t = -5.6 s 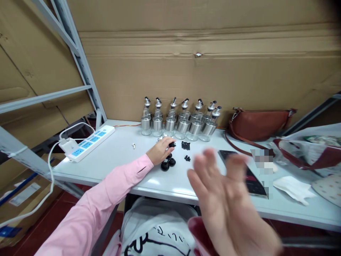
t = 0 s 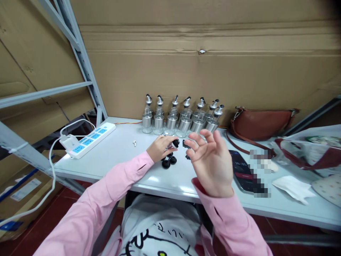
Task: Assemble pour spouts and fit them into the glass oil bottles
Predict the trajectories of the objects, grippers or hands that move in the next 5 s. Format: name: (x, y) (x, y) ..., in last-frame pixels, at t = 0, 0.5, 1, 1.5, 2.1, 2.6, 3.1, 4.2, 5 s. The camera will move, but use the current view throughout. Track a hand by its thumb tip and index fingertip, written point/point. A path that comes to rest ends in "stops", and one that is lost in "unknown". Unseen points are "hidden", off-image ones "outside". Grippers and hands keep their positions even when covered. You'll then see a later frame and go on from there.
steel pour spout with black stopper: (174, 144) (170, 146) (169, 144) (169, 144) (168, 147) (170, 143) hidden (169, 141) (168, 141)
left hand: (177, 149)/(178, 139) (178, 153)/(172, 142) (176, 150)/(171, 139) (174, 152)/(174, 138) (174, 151)/(170, 141) (169, 143)/(163, 144) (173, 139)/(170, 146) (165, 132)/(163, 144) (165, 134)/(162, 140)
right hand: (213, 129)/(200, 135) (171, 141)/(180, 149) (172, 140)/(178, 149) (173, 143)/(177, 149) (170, 147)/(179, 152) (169, 147)/(178, 153) (173, 140)/(179, 149) (168, 145)/(172, 143) (167, 147)/(172, 146)

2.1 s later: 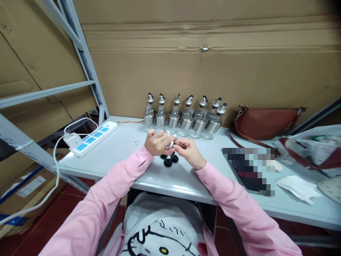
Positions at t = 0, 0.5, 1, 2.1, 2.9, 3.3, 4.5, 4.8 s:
left hand: (176, 150)/(172, 139) (171, 141)/(164, 143) (175, 138)/(172, 144) (167, 131)/(165, 142) (167, 132)/(164, 139) (155, 130)/(154, 134) unknown
right hand: (172, 146)/(181, 151) (171, 145)/(179, 152) (175, 138)/(180, 148) (170, 143)/(174, 142) (169, 145)/(174, 145) (186, 136)/(180, 131) (222, 113)/(229, 108) (215, 113)/(218, 112)

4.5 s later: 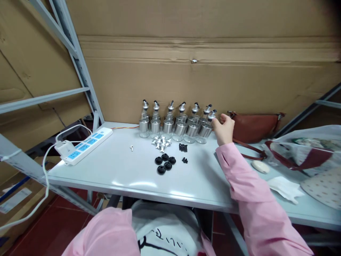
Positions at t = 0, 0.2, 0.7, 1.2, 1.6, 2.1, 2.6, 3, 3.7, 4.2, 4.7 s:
glass oil bottle with steel sleeve: (205, 130) (205, 130) (208, 145) (209, 171) (208, 171) (208, 166) (209, 151) (208, 135) (206, 133) (203, 131) (203, 131)
steel pour spout with black stopper: (212, 115) (212, 115) (220, 129) (218, 149) (216, 148) (219, 145) (221, 127) (223, 113) (204, 112) (164, 151) (169, 150)
right hand: (212, 119)/(218, 114) (206, 119)/(209, 118) (217, 130)/(220, 126) (221, 151)/(214, 150) (221, 150)/(213, 151) (223, 145)/(218, 146) (225, 127)/(218, 133) (221, 111)/(216, 115) (205, 113)/(206, 113) (163, 153)/(161, 148) (168, 146)/(175, 151)

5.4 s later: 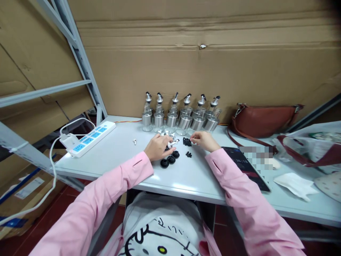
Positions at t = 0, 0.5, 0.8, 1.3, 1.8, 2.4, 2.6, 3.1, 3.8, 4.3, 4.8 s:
left hand: (175, 147)/(171, 142) (175, 146)/(172, 142) (175, 146)/(173, 141) (176, 146)/(174, 140) (171, 140)/(171, 137) (179, 155)/(182, 137) (178, 153)/(180, 139) (176, 147)/(178, 139) (170, 138)/(163, 144) (169, 133)/(160, 144) (173, 140)/(165, 140)
right hand: (190, 139)/(190, 141) (189, 137)/(189, 139) (178, 137)/(175, 140) (180, 134)/(186, 145) (186, 150)/(191, 149) (180, 143)/(177, 151) (178, 143)/(176, 150) (175, 140)/(177, 145) (170, 147)/(179, 151) (170, 146)/(169, 144) (171, 141)/(175, 143)

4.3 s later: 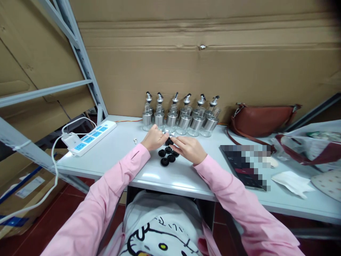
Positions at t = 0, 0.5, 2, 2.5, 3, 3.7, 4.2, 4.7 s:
glass oil bottle with steel sleeve: hidden hidden hidden hidden (226, 102) (201, 142) (217, 125) (210, 121)
steel pour spout with black stopper: (214, 101) (214, 101) (214, 101) (228, 89) (239, 79) (181, 144) (170, 129) (172, 138)
left hand: (169, 132)/(160, 144) (173, 139)/(166, 140) (164, 138)/(161, 140) (164, 135)/(163, 138) (159, 129)/(159, 129) (184, 141)/(173, 152) (170, 131)/(167, 136) (173, 140)/(169, 142)
right hand: (170, 145)/(169, 143) (171, 140)/(175, 142) (187, 133)/(188, 132) unknown

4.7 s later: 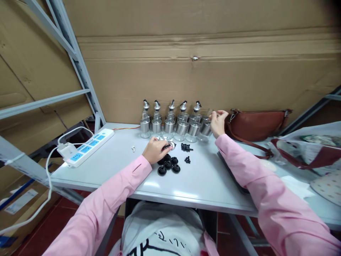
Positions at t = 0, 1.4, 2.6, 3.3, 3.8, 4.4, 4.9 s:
steel pour spout with black stopper: (170, 146) (167, 148) (166, 147) (166, 153) (168, 155) (169, 157) (165, 150)
left hand: (172, 148)/(167, 150) (168, 154)/(166, 152) (165, 152)/(165, 148) (171, 158)/(165, 154) (175, 157)/(167, 155) (177, 160)/(171, 158) (171, 151)/(164, 150)
right hand: (214, 111)/(216, 110) (170, 150)/(167, 141) (186, 140)/(185, 144) (171, 151)/(167, 149) (171, 150)/(169, 152) (173, 154)/(172, 156) (182, 150)/(190, 155)

